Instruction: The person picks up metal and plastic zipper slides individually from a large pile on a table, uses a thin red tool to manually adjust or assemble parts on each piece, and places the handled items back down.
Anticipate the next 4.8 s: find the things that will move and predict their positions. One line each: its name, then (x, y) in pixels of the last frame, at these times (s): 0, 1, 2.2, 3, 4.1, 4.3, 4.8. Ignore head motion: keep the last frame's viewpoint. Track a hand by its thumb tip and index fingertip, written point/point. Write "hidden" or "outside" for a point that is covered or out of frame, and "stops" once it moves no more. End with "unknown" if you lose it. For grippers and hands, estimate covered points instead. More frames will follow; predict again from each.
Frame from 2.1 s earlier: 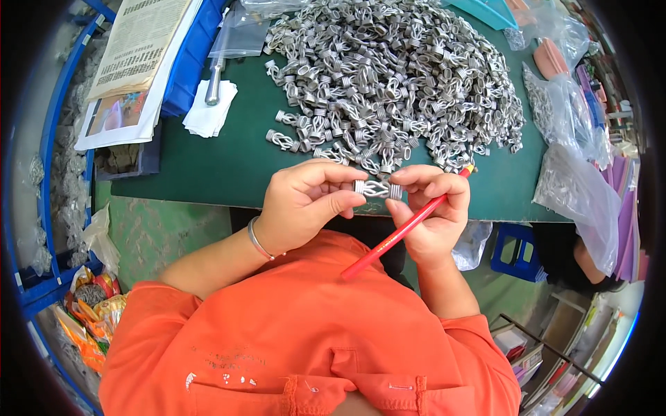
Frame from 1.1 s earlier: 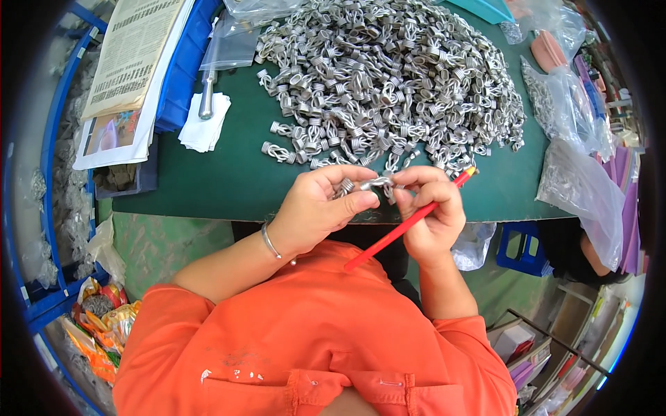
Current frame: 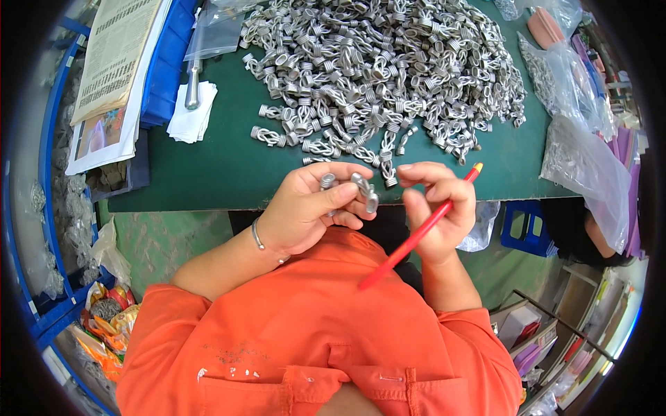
red pencil with yellow tip: (420, 229) (415, 225) (413, 218) (411, 186) (412, 211) (405, 216) (392, 184)
silver twisted metal piece: (328, 184) (337, 187) (335, 183) (318, 192) (317, 182) (316, 181) (295, 194)
silver twisted metal piece: (364, 190) (348, 187) (353, 180) (327, 188) (328, 177) (332, 178) hidden
silver twisted metal piece: (387, 171) (384, 188) (382, 181) (342, 175) (339, 174) (341, 177) hidden
silver twisted metal piece: (388, 142) (388, 142) (388, 142) (388, 142) (377, 176) (371, 180) (303, 172)
left hand: (351, 181)/(368, 173) (367, 199)/(375, 180) (374, 189)/(377, 169) (319, 150)/(350, 145) (358, 186)/(362, 170) (351, 178)/(361, 171) (312, 161)/(318, 155)
right hand: (398, 190)/(430, 193) (393, 202)/(429, 198) (398, 193)/(421, 188) (397, 161)/(414, 167) (388, 191)/(429, 182) (374, 196)/(419, 192) (379, 169)/(398, 169)

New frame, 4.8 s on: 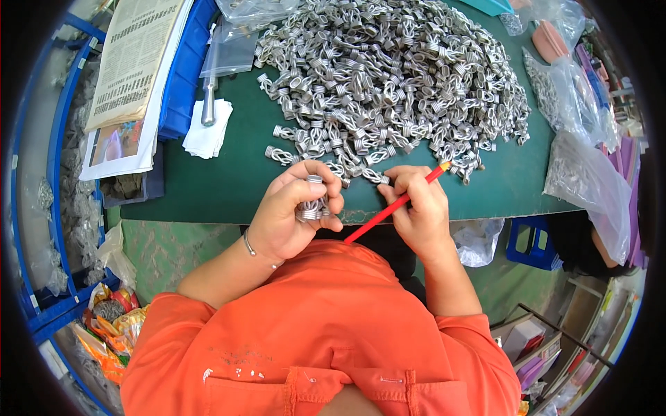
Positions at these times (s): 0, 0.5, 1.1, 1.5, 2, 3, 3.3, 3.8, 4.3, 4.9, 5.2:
red pencil with yellow tip: (399, 203) (416, 240) (404, 245) (409, 194) (404, 200) (406, 232) (408, 239) (376, 192) (398, 233) (402, 237) (349, 236)
silver twisted metal piece: (307, 212) (330, 219) (324, 207) (300, 182) (313, 176) (327, 200) (316, 191) (271, 186) (316, 221) (315, 205) hidden
silver twisted metal piece: (315, 192) (354, 227) (338, 204) hidden hidden hidden hidden hidden hidden hidden hidden
silver twisted metal piece: (375, 177) (376, 216) (375, 212) (328, 191) (340, 193) hidden hidden hidden hidden hidden hidden
silver twisted metal piece: (380, 155) (380, 155) (380, 155) (380, 155) (395, 163) (371, 199) (379, 201) (306, 211) hidden hidden hidden
silver twisted metal piece: hidden hidden hidden hidden hidden (350, 166) (350, 166) (355, 166) (371, 212) (369, 208) hidden
left hand: (323, 181)/(329, 175) (370, 225)/(369, 209) (360, 211)/(370, 196) (321, 177)/(339, 164) (331, 166)/(345, 172) (367, 209)/(366, 191) (356, 194)/(367, 189) (308, 179)/(312, 177) (356, 216)/(361, 204) (352, 204)/(365, 197) (297, 150)/(370, 174)
right hand: (387, 189)/(404, 189) (393, 211)/(412, 207) (374, 223)/(421, 216) (396, 172)/(413, 176) (392, 180)/(405, 179) (388, 203)/(408, 199) (381, 214)/(423, 209) (367, 176)/(384, 177) (377, 209)/(399, 203) (371, 221)/(412, 209) (324, 220)/(328, 198)

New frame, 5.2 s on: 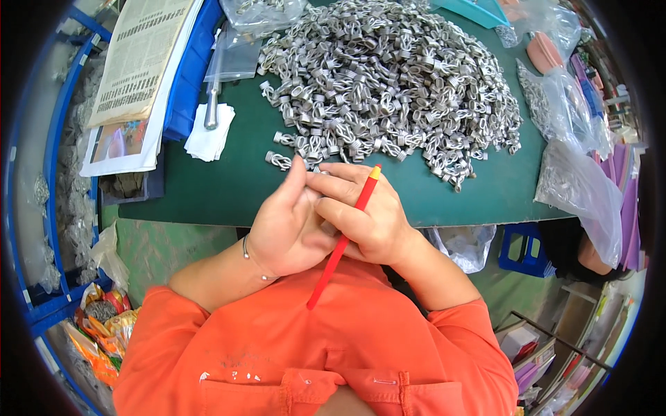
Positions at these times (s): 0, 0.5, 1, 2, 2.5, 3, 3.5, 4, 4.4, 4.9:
red pencil with yellow tip: (344, 238) (528, 274) (457, 209) (410, 239) (387, 236) (356, 204) (380, 231) (378, 233) (356, 219) (373, 231)
bunch of silver metal pieces: (318, 173) (512, 234) hidden hidden hidden hidden hidden hidden hidden hidden
silver twisted metal piece: hidden (465, 182) (470, 182) (378, 198) (343, 200) (260, 203) (299, 196) (305, 197) (265, 188) (279, 202)
silver twisted metal piece: (328, 176) (328, 176) (328, 176) (328, 176) (328, 176) (325, 175) (341, 196) (344, 200) (284, 172) (297, 201)
silver twisted metal piece: hidden hidden hidden hidden hidden (319, 190) (319, 192) (320, 193) (320, 194) (331, 203)
left hand: (296, 156)/(364, 180) (347, 174)/(380, 185) (364, 195)/(380, 197) (359, 207)/(367, 194) (335, 212)/(338, 193) (278, 175)/(283, 165) (334, 209)/(332, 190) (329, 203)/(340, 191) (264, 168)/(283, 155) (327, 212)/(323, 194)
right hand: (320, 223)/(325, 202) (527, 229)/(529, 224) (450, 191)/(468, 191) (388, 214)/(427, 212) (375, 207)/(399, 210) (345, 191)/(356, 187) (362, 207)/(386, 203) (353, 212)/(389, 210) (342, 203)/(355, 198) (352, 202)/(372, 201)

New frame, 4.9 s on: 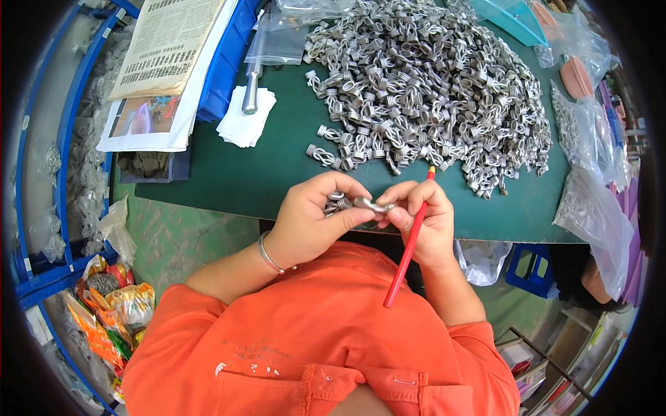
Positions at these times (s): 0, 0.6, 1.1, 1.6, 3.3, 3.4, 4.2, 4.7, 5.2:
red pencil with yellow tip: (410, 239) (392, 240) (345, 187) (394, 229) (619, 144) (619, 138) (399, 221) (404, 235) (396, 218)
silver twisted metal piece: (333, 204) (330, 202) (266, 180) (316, 208) hidden hidden (323, 188) (331, 195) hidden
silver twisted metal piece: (373, 206) (367, 208) (265, 166) (330, 203) hidden hidden hidden hidden hidden
silver twisted metal piece: hidden hidden hidden hidden hidden hidden (371, 194) (381, 201) (312, 202)
left hand: (367, 215)/(365, 196) (348, 201)/(362, 193) (276, 159)/(283, 154) (350, 214)/(345, 196) (323, 160)/(325, 137) (326, 155)/(326, 134) (355, 198)/(357, 183) (364, 207)/(364, 190) (319, 172)/(334, 167)
right hand: (393, 207)/(413, 208) (370, 225)/(414, 217) (343, 175)/(344, 171) (367, 207)/(391, 198) (621, 151)/(625, 159) (618, 154)/(620, 158) (395, 190)/(406, 183) (381, 217)/(419, 211) (376, 195)/(398, 197)

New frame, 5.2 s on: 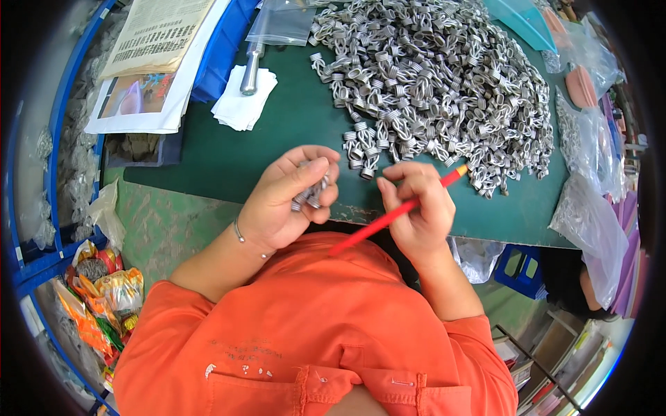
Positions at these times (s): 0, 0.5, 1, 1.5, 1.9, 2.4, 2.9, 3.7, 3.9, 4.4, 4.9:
red pencil with yellow tip: (398, 212) (422, 224) (409, 239) (403, 242) (402, 198) (424, 231) (417, 235) (369, 182) (379, 204) (428, 236) (415, 236)
silver twisted metal piece: (311, 192) (329, 180) (343, 191) hidden hidden hidden hidden hidden hidden hidden hidden
silver twisted metal piece: (369, 166) (384, 181) (380, 196) (375, 203) (319, 175) (334, 182) (345, 212) hidden hidden hidden hidden
silver twisted metal piece: hidden hidden (367, 141) (367, 141) (367, 141) (372, 178) (387, 204) (302, 186) (305, 197) hidden hidden
silver twisted metal piece: hidden hidden hidden hidden hidden (362, 143) (362, 143) (376, 171) (379, 178) (387, 194) (388, 199)
silver twisted metal piece: hidden hidden (349, 149) (349, 149) (349, 149) (349, 149) (349, 149) (349, 149) (353, 172) (370, 169) (370, 169)
left hand: (319, 160)/(335, 156) (350, 191)/(351, 173) (368, 203)/(371, 185) (357, 188)/(365, 184) (317, 159)/(325, 147) (359, 187)/(359, 168) (373, 218)/(371, 204) (304, 159)/(314, 142) (319, 168)/(323, 157) (371, 203)/(370, 189) (367, 204)/(372, 187)
right hand: (377, 187)/(401, 191) (409, 181)/(427, 190) (387, 211)/(425, 211) (371, 216)/(416, 222) (390, 171)/(401, 176) (399, 184)/(421, 188) (393, 211)/(426, 207) (357, 173)/(371, 166) (367, 193)/(379, 188) (413, 193)/(430, 192) (393, 214)/(430, 209)

